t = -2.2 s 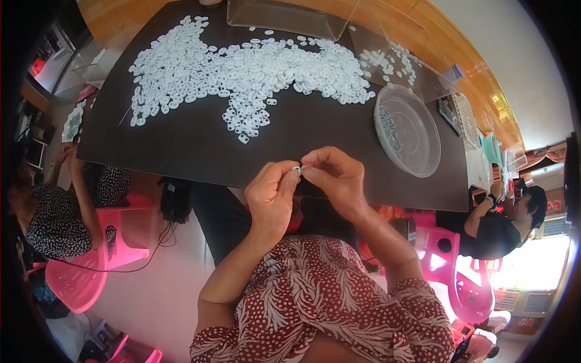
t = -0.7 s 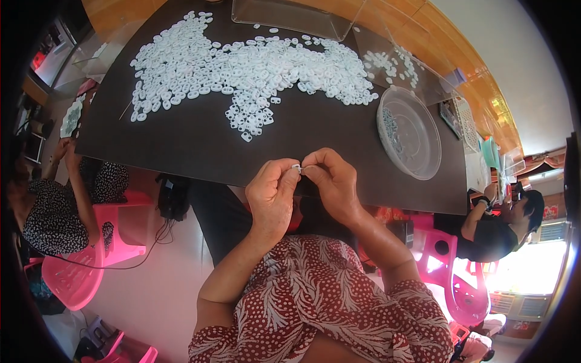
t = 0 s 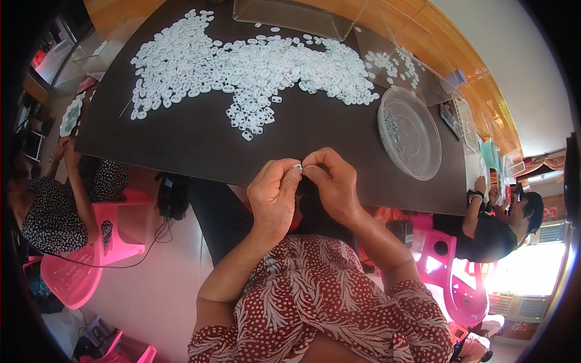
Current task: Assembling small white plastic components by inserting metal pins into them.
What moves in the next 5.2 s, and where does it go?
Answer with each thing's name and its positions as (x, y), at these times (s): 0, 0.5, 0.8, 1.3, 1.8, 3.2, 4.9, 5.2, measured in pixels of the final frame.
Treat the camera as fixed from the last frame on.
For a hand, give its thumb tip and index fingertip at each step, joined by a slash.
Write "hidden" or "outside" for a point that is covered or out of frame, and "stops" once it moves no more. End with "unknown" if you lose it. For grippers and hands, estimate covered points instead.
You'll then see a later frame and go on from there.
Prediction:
right hand: (307, 169)/(308, 166) (307, 170)/(308, 167) (307, 167)/(306, 166) (307, 168)/(305, 166) (305, 167)/(302, 164) (301, 168)/(302, 169) (317, 88)/(321, 87) (322, 121)/(326, 120)

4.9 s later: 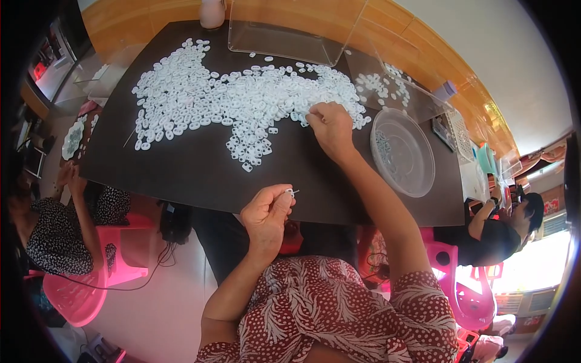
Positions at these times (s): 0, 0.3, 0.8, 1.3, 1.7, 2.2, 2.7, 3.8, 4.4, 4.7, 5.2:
white oval plastic shell: hidden (309, 145) (311, 153) (309, 170) (307, 170) (310, 181) (302, 185) (303, 180) (299, 187) stops
right hand: (311, 116)/(315, 115) (317, 148)/(321, 147) (315, 154)/(317, 146) (316, 173)/(315, 164) (314, 173)/(312, 163) (315, 180)/(312, 177) (307, 183)/(300, 180) (310, 179)/(305, 177) (307, 186)/(302, 183) (307, 186)/(304, 183) (302, 198)/(299, 184)

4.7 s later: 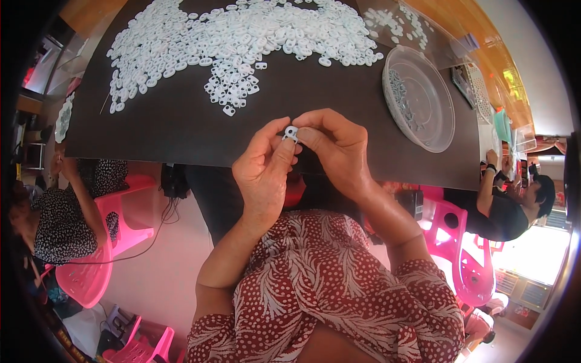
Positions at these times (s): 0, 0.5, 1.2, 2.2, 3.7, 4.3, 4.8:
white plastic two-hole insert: (290, 138) (287, 138) (295, 142) (289, 146) (287, 147) (406, 30) outside
white oval plastic shell: (291, 132) (288, 130) (295, 133) (287, 138) (287, 143) (406, 28) outside
left hand: (291, 140)/(287, 120) (285, 135)/(285, 116) (286, 139)/(288, 123) (276, 142)/(280, 130) (274, 146)/(281, 137) (289, 84)/(303, 66) (295, 68)/(307, 57)
right hand: (303, 131)/(299, 127) (296, 145)/(293, 129) (296, 149)/(297, 128) (290, 152)/(291, 128) (288, 152)/(295, 140) (410, 37)/(414, 28) outside

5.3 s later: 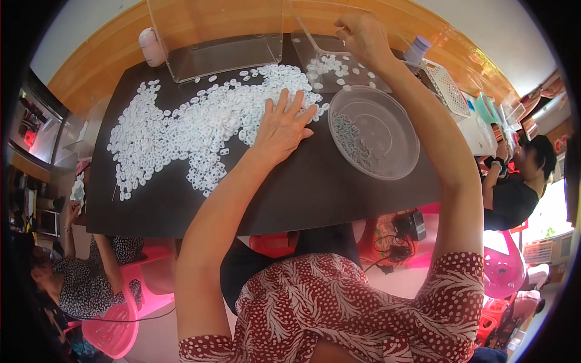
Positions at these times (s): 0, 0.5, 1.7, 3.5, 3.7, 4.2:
clear rectangular plastic bin: (343, 50) (348, 45) (351, 59) stops
left hand: (307, 130)/(313, 108) (321, 124)/(326, 103) (274, 156)/(283, 138) (248, 161)/(251, 155) (249, 163)/(251, 156) (249, 156)/(247, 154)
right hand: (340, 31)/(339, 24) (350, 53)/(349, 48) (339, 108)/(336, 101) (312, 157)/(310, 151) (331, 154)/(330, 149) (376, 144)/(376, 138)

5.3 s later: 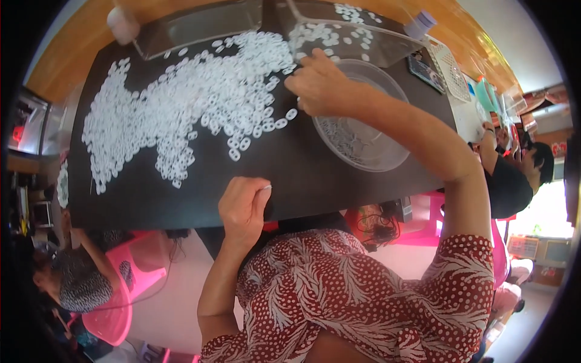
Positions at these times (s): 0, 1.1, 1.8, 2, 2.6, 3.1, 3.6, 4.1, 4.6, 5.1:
white plastic two-hole insert: (267, 187) (264, 188) (258, 182) (252, 184) (241, 186) (241, 190) (240, 192) (243, 192) (227, 188) (220, 189)
small metal pin: hidden hidden hidden (300, 161) (249, 183) (249, 188) (247, 189) (240, 187) (232, 185) (226, 186)
left hand: (267, 188)/(264, 186) (266, 189)/(261, 188) (257, 185)/(256, 181) (250, 186)/(251, 180) (241, 191)/(239, 177) (242, 192)/(240, 184) (240, 195)/(239, 185) (241, 193)/(238, 186) (228, 190)/(226, 179) (221, 191)/(218, 180)
right hand: (305, 98)/(304, 93) (396, 130)/(395, 129) (373, 134)/(373, 131) (310, 163)/(309, 155) (255, 186)/(251, 176) (254, 189)/(251, 179) (253, 191)/(250, 184) (252, 190)/(253, 187) (249, 154)/(245, 148) (250, 162)/(248, 159)

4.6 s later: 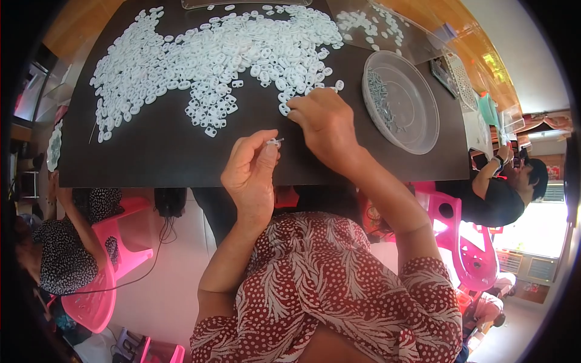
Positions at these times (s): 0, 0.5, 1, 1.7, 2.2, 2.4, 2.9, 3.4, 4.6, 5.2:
white plastic two-hole insert: (273, 142) (266, 143) (268, 140) (275, 141) (276, 140) (276, 139) (282, 147) (293, 146) (293, 150) (291, 154)
white oval plastic shell: (284, 110) (285, 118) (288, 128) (286, 130) (281, 134) (280, 135) (282, 139) (293, 139) (291, 143) (291, 148)
left hand: (275, 145)/(273, 133) (267, 145)/(264, 133) (269, 141)/(266, 128) (276, 144)/(273, 132) (276, 144)/(273, 132) (276, 142)/(273, 129) (276, 140)/(276, 127) (284, 142)/(286, 127) (280, 150)/(283, 136) (279, 155)/(282, 143)
right hand: (298, 113)/(296, 105) (295, 122)/(295, 118) (294, 128)/(297, 124) (293, 129)/(291, 122) (288, 134)/(287, 126) (289, 134)/(287, 129) (289, 141)/(286, 134) (299, 151)/(300, 129) (293, 155)/(298, 136) (293, 152)/(299, 138)

